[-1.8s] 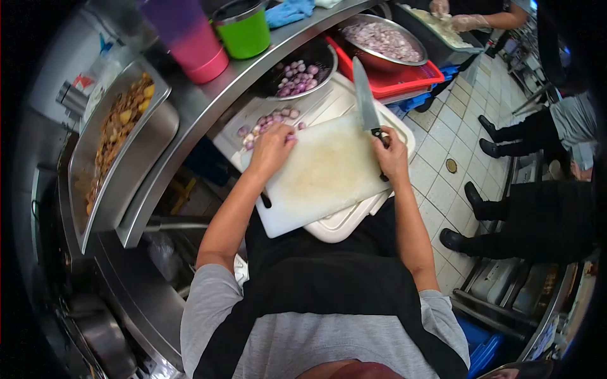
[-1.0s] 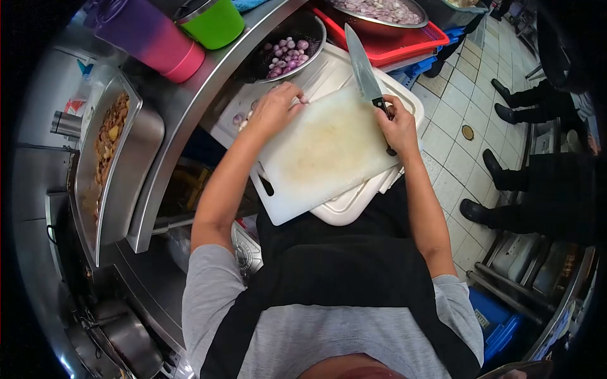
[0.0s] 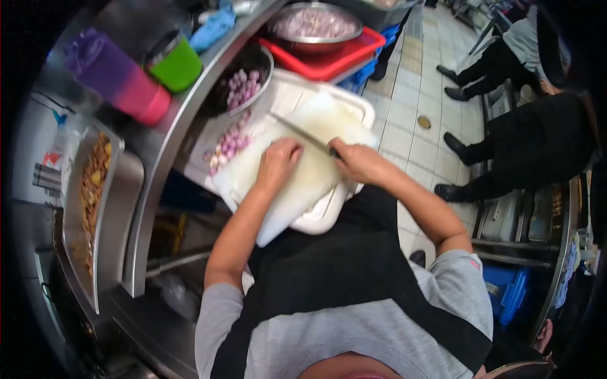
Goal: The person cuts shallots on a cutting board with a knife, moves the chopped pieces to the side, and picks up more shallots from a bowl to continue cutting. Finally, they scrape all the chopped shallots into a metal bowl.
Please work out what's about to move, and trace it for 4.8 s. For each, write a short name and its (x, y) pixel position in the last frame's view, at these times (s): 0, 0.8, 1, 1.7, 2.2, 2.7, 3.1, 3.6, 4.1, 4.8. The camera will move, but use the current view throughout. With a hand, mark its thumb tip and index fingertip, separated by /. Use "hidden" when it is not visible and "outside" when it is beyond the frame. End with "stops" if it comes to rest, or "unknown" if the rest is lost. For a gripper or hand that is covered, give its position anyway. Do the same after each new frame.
chef's knife with black handle: (320, 145) (315, 145) (313, 146) (311, 147) (316, 148) (325, 149) (322, 153) (317, 151) (316, 149) (315, 165)
left hand: (299, 152)/(297, 149) (301, 151)/(303, 146) (300, 150)/(302, 144) (300, 150)/(300, 147) (302, 150)/(301, 148) (302, 149)/(301, 147) (301, 154)/(305, 149) (304, 152)/(303, 149) (303, 151)/(302, 149) (242, 145)/(245, 139)
right hand: (335, 162)/(335, 150) (329, 163)/(338, 155) (330, 165)/(339, 159) (328, 166)/(336, 159) (328, 163)/(338, 155) (339, 162)/(345, 156) (334, 169)/(343, 162) (328, 165)/(337, 160) (328, 164)/(338, 158) (333, 178)/(340, 171)

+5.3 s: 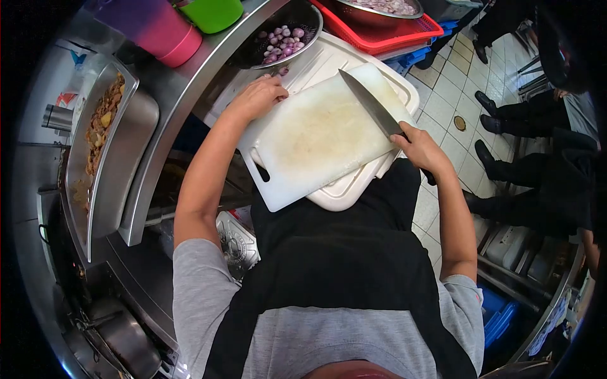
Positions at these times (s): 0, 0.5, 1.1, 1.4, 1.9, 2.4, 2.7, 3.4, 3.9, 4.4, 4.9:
chef's knife with black handle: (384, 120) (372, 122) (363, 125) (364, 124) (356, 121) (363, 118) (361, 123) (355, 123) (361, 126) (367, 120) (373, 121)
peeled purple shallot: (282, 97) (351, 123) (351, 120) (350, 121) (348, 120) (348, 117) (347, 120) (348, 121) (347, 122) hidden hidden
left hand: (277, 100)/(284, 95) (350, 125)/(341, 123) (347, 124)/(348, 120) (346, 124)/(348, 120) (346, 123)/(346, 120) (343, 120)/(345, 116) (340, 120)/(344, 114) (344, 126)/(347, 121) (345, 124)/(345, 122) (287, 96)/(293, 87) (274, 88)/(273, 85)
right hand: (393, 138)/(401, 139) (382, 143)/(392, 138) (372, 147)/(382, 142) (377, 146)/(383, 141) (370, 142)/(374, 138) (373, 138)/(381, 134) (370, 144)/(380, 140) (364, 144)/(375, 140) (369, 146)/(378, 141) (379, 144)/(389, 140) (383, 138)/(391, 135)

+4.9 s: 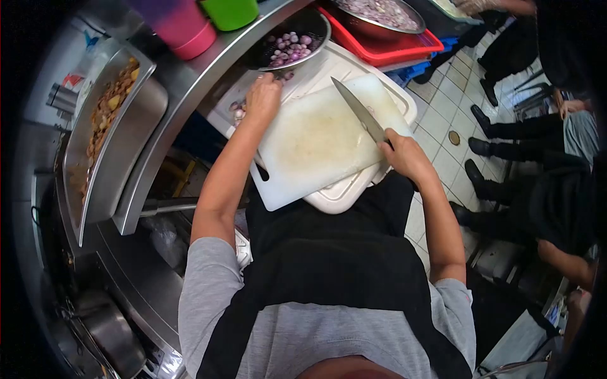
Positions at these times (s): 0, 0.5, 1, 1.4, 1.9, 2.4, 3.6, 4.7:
chef's knife with black handle: (373, 128) (357, 130) (351, 127) (352, 129) (347, 129) (344, 122) (371, 132) (350, 125)
left hand: (279, 91)/(278, 88) (329, 125)/(331, 120) (335, 127)/(337, 122) (332, 127)/(334, 123) (334, 127)/(334, 123) (337, 128)/(336, 124) (334, 126)/(332, 123) (332, 125)/(334, 121)
right hand: (381, 145)/(389, 142) (367, 151)/(376, 148) (368, 148)/(370, 143) (362, 148)/(371, 144) (356, 148)/(365, 146) (351, 142)/(360, 138) (380, 152)/(388, 150) (369, 146)/(369, 141)

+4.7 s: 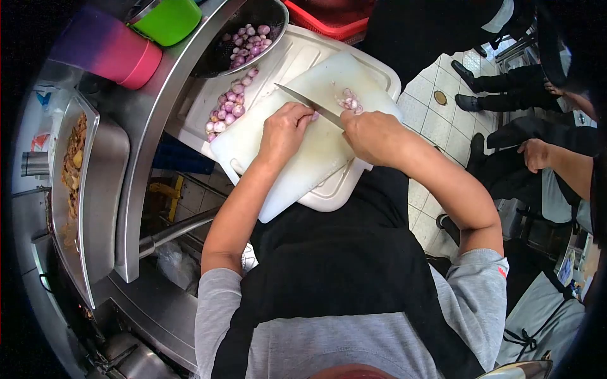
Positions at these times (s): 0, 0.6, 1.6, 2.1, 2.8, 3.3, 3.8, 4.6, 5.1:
chef's knife with black handle: (330, 116) (324, 113) (322, 116) (329, 120) (332, 126) (326, 125) (330, 125) (364, 118) (341, 125)
peeled purple shallot: hidden hidden hidden hidden hidden hidden hidden (272, 74) (314, 119)
left hand: (310, 118)/(311, 113) (308, 118)/(309, 113) (309, 117)/(308, 111) (315, 124)/(315, 117) (314, 126)/(314, 123) (314, 127)/(312, 124) (310, 126)/(310, 122) (270, 81)/(273, 73) (318, 130)/(314, 113)
right hand: (355, 134)/(354, 129) (341, 130)/(348, 125) (337, 134)/(344, 128) (342, 138)/(350, 132) (347, 146)/(356, 139) (340, 144)/(349, 137) (345, 143)/(353, 137) (376, 135)/(381, 133) (358, 145)/(366, 139)

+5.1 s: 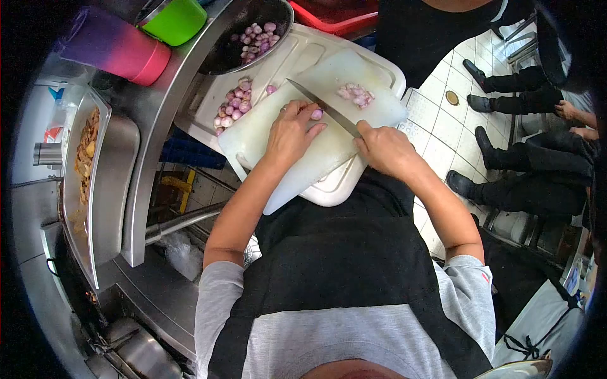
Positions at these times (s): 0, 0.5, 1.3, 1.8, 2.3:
chef's knife with black handle: (342, 120) (338, 117) (330, 115) (331, 114) (336, 115)
left hand: (320, 125)/(316, 108) (316, 114)/(315, 107) stops
right hand: (359, 140)/(367, 134) (354, 135)/(362, 128) (343, 133)/(351, 127) (344, 130)/(354, 124) (346, 131)/(355, 122)

